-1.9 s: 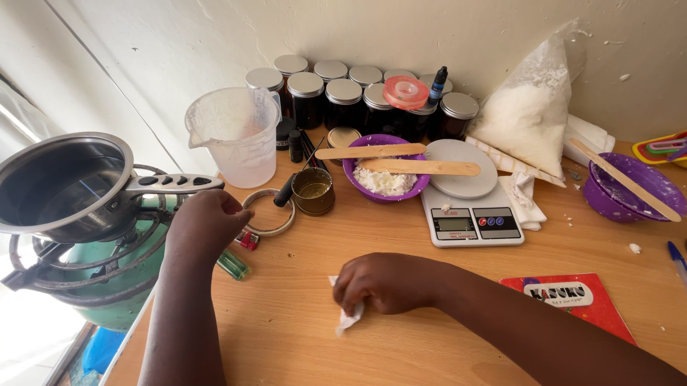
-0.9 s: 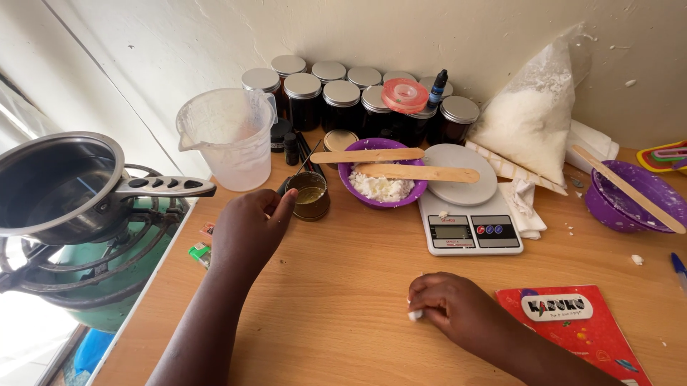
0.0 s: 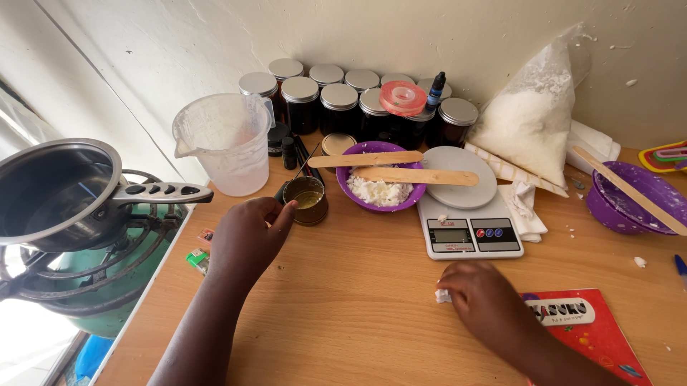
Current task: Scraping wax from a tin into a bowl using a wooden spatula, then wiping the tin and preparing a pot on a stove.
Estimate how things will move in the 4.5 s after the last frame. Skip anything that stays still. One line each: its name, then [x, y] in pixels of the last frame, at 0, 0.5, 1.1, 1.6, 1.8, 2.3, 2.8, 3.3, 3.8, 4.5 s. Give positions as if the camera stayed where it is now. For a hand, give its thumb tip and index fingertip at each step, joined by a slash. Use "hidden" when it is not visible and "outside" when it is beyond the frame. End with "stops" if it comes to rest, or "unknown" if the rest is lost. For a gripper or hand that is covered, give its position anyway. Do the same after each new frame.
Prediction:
crumpled white tissue: [443, 296] [400, 285] [465, 286] [550, 243] [557, 224] [581, 214] stops
red Kasuku exercise book: [580, 337] [580, 337] [580, 337] [580, 337] [580, 337] [563, 335] [608, 329] [609, 312] stops
left hand: [293, 205]/[284, 228] [293, 206]/[283, 230] [298, 211]/[287, 231] [301, 213]/[292, 232] [304, 215]/[293, 235] [307, 218]/[298, 234] [308, 217]/[299, 234] [309, 218]/[302, 231] [295, 215]/[284, 197] [317, 219]/[292, 187]
right hand: [452, 292]/[437, 288] [409, 297]/[396, 289] [478, 299]/[462, 291] [560, 250]/[551, 247] [568, 230]/[557, 225] [517, 315]/[541, 292] [533, 309]/[551, 282] [480, 250]/[478, 244] [434, 264]/[429, 246] [441, 260]/[433, 249]

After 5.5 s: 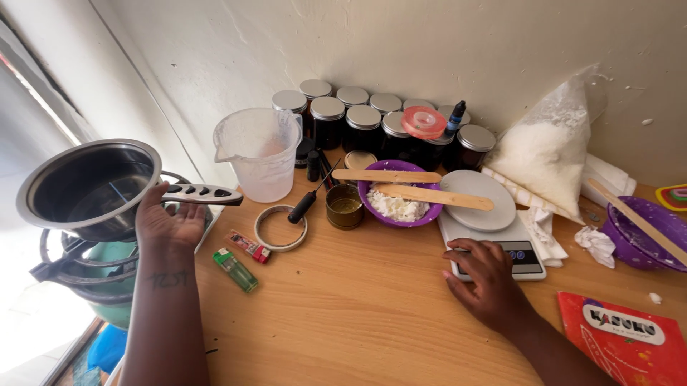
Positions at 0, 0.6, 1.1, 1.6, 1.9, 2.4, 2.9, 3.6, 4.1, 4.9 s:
steel saucepan with handle: [91, 189] [87, 188] [94, 184] [90, 186] [85, 185] [94, 191] [181, 228] [356, 258] [364, 259] [367, 254]
left hand: [167, 183]/[174, 198] [165, 173]/[168, 176] [168, 173]/[171, 178] [180, 182]/[183, 179] [179, 183]/[183, 178] [197, 183]/[202, 182] [307, 218]/[318, 212] [466, 265]/[477, 271] [467, 269]/[476, 270] [463, 251]/[487, 260]
right hand: [447, 276]/[443, 259] [337, 271]/[333, 266] [201, 211]/[191, 186] [192, 204]/[192, 194] [187, 209]/[194, 195] [217, 214]/[222, 193] [328, 255]/[323, 228] [486, 306]/[474, 274] [486, 304]/[475, 273] [484, 293]/[480, 271]

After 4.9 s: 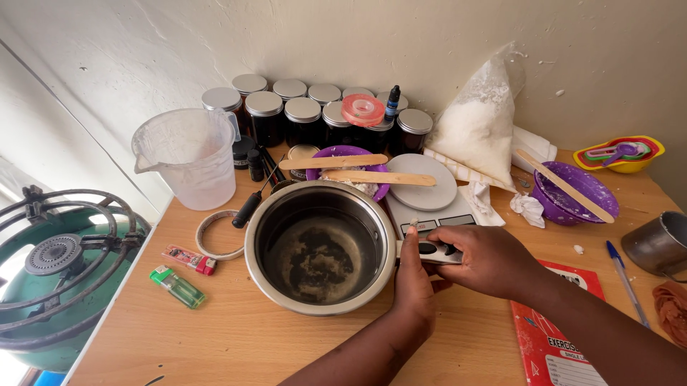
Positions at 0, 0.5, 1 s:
steel saucepan with handle: [320, 247] [322, 236] [305, 242]
left hand: [411, 231]/[435, 237] [332, 228]/[378, 256] [147, 251]/[163, 247]
right hand: [435, 268]/[430, 247] [421, 258]/[423, 236] [321, 251]/[324, 253]

